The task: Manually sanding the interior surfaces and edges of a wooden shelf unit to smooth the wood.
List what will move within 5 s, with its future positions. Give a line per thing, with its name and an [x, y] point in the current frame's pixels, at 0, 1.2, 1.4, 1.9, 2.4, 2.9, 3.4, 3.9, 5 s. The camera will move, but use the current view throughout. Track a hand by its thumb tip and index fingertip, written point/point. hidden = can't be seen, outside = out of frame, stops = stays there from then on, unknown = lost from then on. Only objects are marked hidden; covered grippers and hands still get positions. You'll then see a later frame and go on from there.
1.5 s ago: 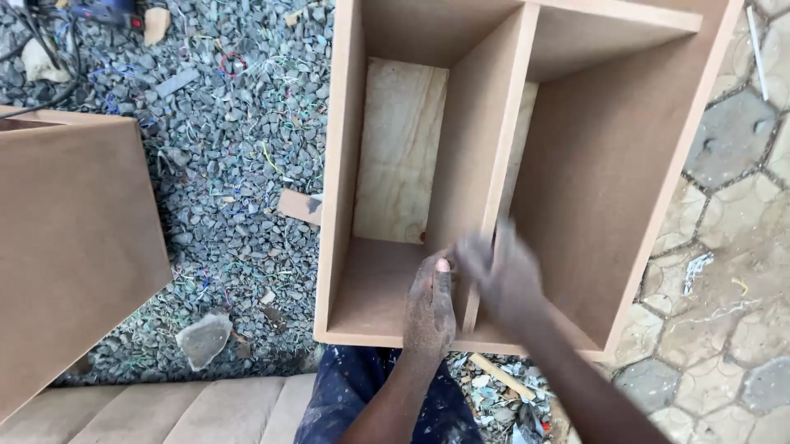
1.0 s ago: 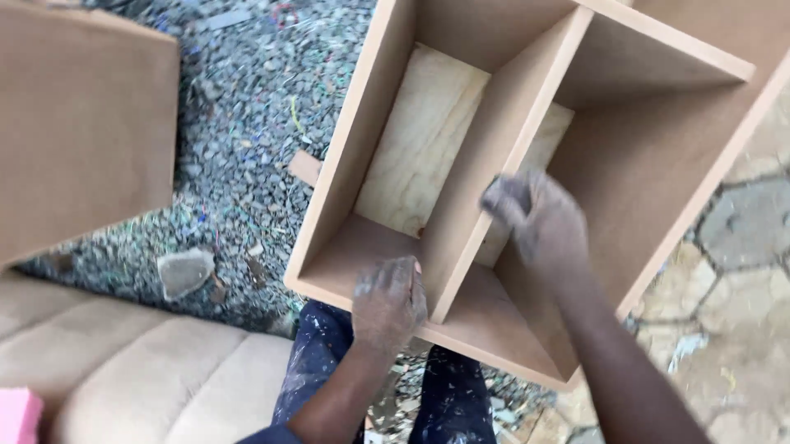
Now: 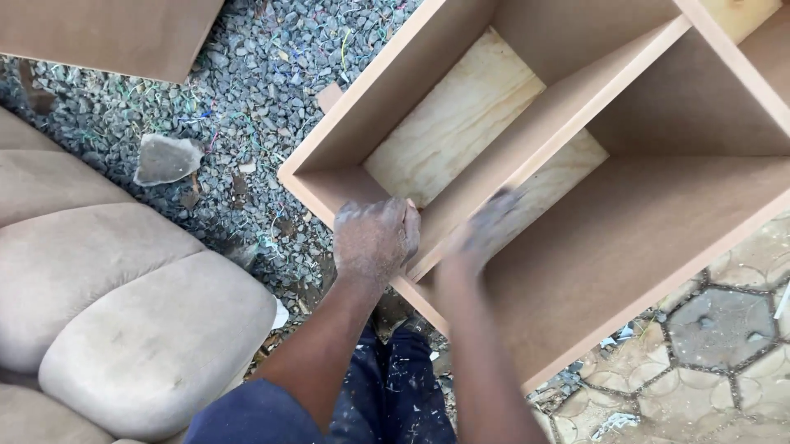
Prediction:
folded gray sandpaper: [496, 210] [469, 238] [461, 247] [452, 248] [458, 242] [509, 202] [446, 233] [448, 252] [443, 256]
right hand: [493, 208]/[514, 191] [440, 256]/[462, 237] [437, 263]/[461, 249] [433, 252]/[451, 247] [482, 225]/[497, 218] [486, 194]/[505, 213] [426, 243]/[434, 242] [430, 247]/[455, 257] [438, 247]/[465, 253]

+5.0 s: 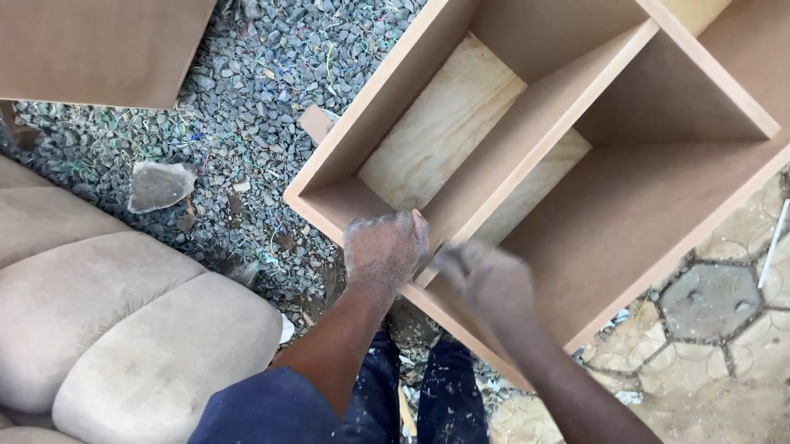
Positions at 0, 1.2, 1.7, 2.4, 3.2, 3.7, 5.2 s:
folded gray sandpaper: [449, 261] [470, 227] [534, 157] [561, 122] [443, 261] [491, 210] [594, 96]
left hand: [416, 216]/[404, 246] [422, 218]/[409, 238] [412, 222]/[409, 242] [421, 203]/[411, 234] [415, 208]/[405, 242] [416, 207]/[404, 239] [450, 237]/[418, 227]
right hand: [444, 254]/[470, 257] [469, 235]/[477, 234] [514, 161]/[530, 169] [534, 176]/[516, 169] [421, 286]/[434, 283] [475, 218]/[482, 211] [582, 77]/[589, 89]

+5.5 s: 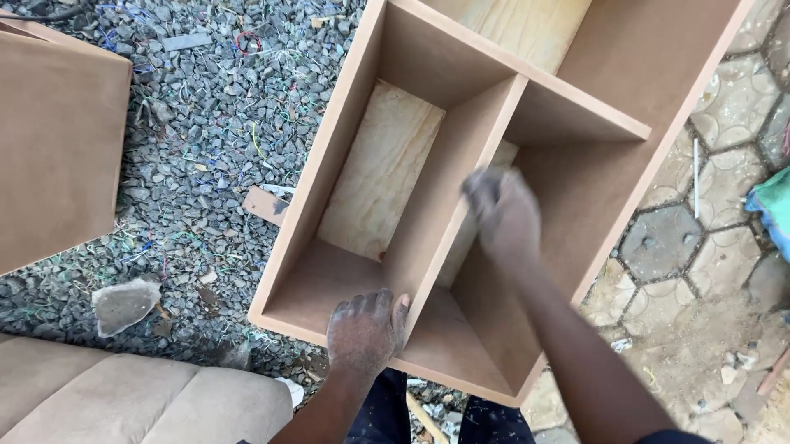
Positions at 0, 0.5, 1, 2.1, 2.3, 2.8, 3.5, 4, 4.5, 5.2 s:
folded gray sandpaper: [484, 190] [432, 297] [450, 250] [527, 123] [473, 242] [456, 260] [565, 169] [528, 184] [488, 197] [466, 240]
left hand: [407, 298]/[387, 305] [397, 290]/[391, 301] [418, 272]/[413, 282] [413, 282]/[414, 293] [415, 281]/[416, 292] [413, 279]/[415, 287] [417, 285]/[410, 283] [407, 283]/[415, 290] stops
right hand: [467, 187]/[473, 196] [439, 268]/[443, 281] [458, 228]/[456, 223] [509, 123]/[526, 124] [463, 209]/[486, 196] [454, 254]/[468, 250] [538, 160]/[562, 157] [522, 189]/[524, 181] [498, 217]/[470, 206] [447, 235]/[469, 201]

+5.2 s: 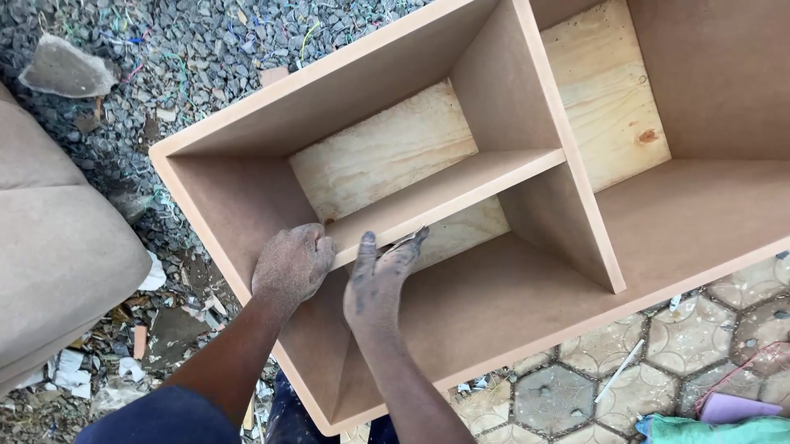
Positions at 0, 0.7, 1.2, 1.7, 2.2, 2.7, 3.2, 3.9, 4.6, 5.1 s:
folded gray sandpaper: [401, 245] [446, 249] [389, 231] [408, 223] [477, 217] [459, 220] [426, 240] [277, 298] [301, 290] [323, 298]
left hand: [325, 242]/[320, 257] [329, 242]/[324, 257] [320, 239]/[321, 252] [319, 237]/[321, 249] [320, 237]/[320, 252] [320, 236]/[321, 248] [311, 230]/[316, 245] [190, 262]/[217, 264] [230, 269]/[240, 259] [228, 268]/[252, 261]
right hand: [389, 225]/[432, 216] [452, 245]/[461, 231] [403, 248]/[384, 237] [410, 252]/[394, 232] [481, 208]/[491, 215] [432, 218]/[455, 236] [409, 222]/[431, 238] [264, 300]/[302, 293] [288, 297]/[305, 298] [318, 304]/[322, 307]

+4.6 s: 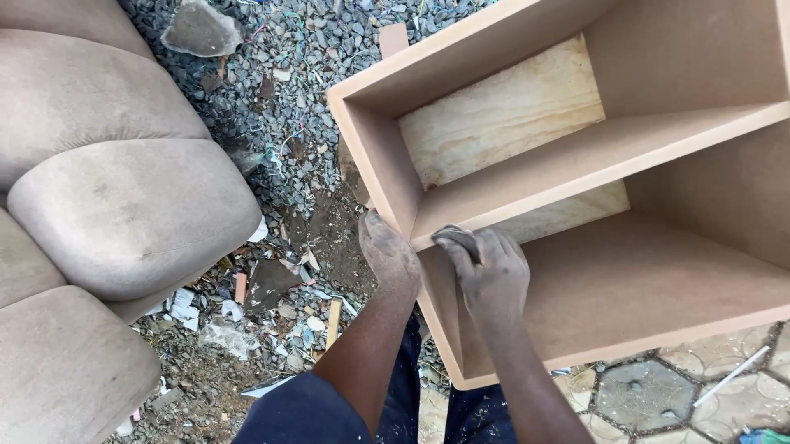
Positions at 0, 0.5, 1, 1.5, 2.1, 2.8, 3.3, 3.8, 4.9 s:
folded gray sandpaper: [456, 243] [475, 253] [439, 250] [472, 235] [472, 233] [525, 216] [559, 192] [515, 217] [675, 161]
left hand: [380, 217]/[383, 210] [378, 216]/[394, 213] [388, 279]/[396, 223] [366, 200]/[387, 205] [369, 212]/[383, 209] [362, 204]/[382, 205] [374, 202]/[384, 206] [404, 213]/[373, 189] [544, 171]/[521, 191]
right hand: [442, 248]/[459, 252] [472, 258]/[472, 262] [445, 240]/[460, 239] [427, 253]/[444, 250] [460, 244]/[475, 238] [519, 210]/[533, 224] [555, 181]/[581, 186] [516, 214]/[544, 211] [673, 162]/[675, 155]

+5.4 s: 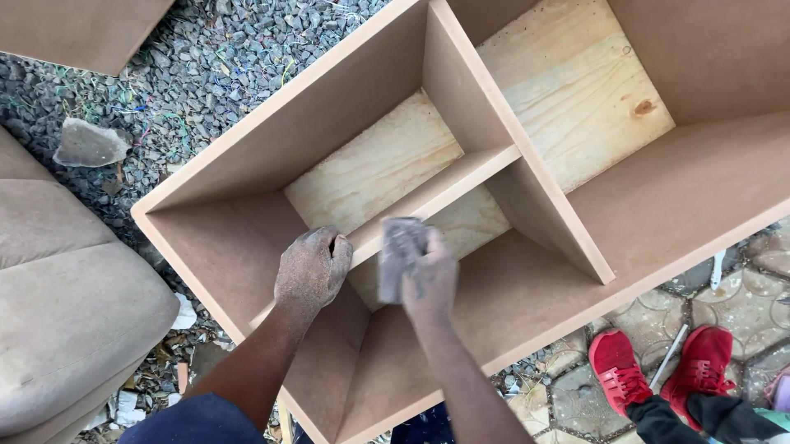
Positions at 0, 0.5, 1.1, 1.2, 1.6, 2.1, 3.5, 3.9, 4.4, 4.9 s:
folded gray sandpaper: [401, 253] [389, 249] [442, 205] [416, 230] [404, 227] [464, 213] [466, 215] [479, 196] [506, 123] [407, 231]
left hand: [345, 236]/[342, 253] [342, 240]/[340, 253] [339, 242]/[341, 253] [339, 242]/[341, 254] [339, 243]/[339, 257] [339, 245]/[338, 258] [347, 233]/[336, 257] [354, 229]/[336, 255] [372, 244]/[338, 258] [356, 232]/[340, 257]
right hand: [390, 229]/[409, 249] [412, 251]/[402, 234] [448, 231]/[459, 203] [428, 252]/[433, 228] [409, 254]/[421, 234] [456, 214]/[461, 207] [437, 202]/[451, 213] [474, 173]/[490, 196] [505, 128]/[496, 117] [417, 237]/[406, 227]

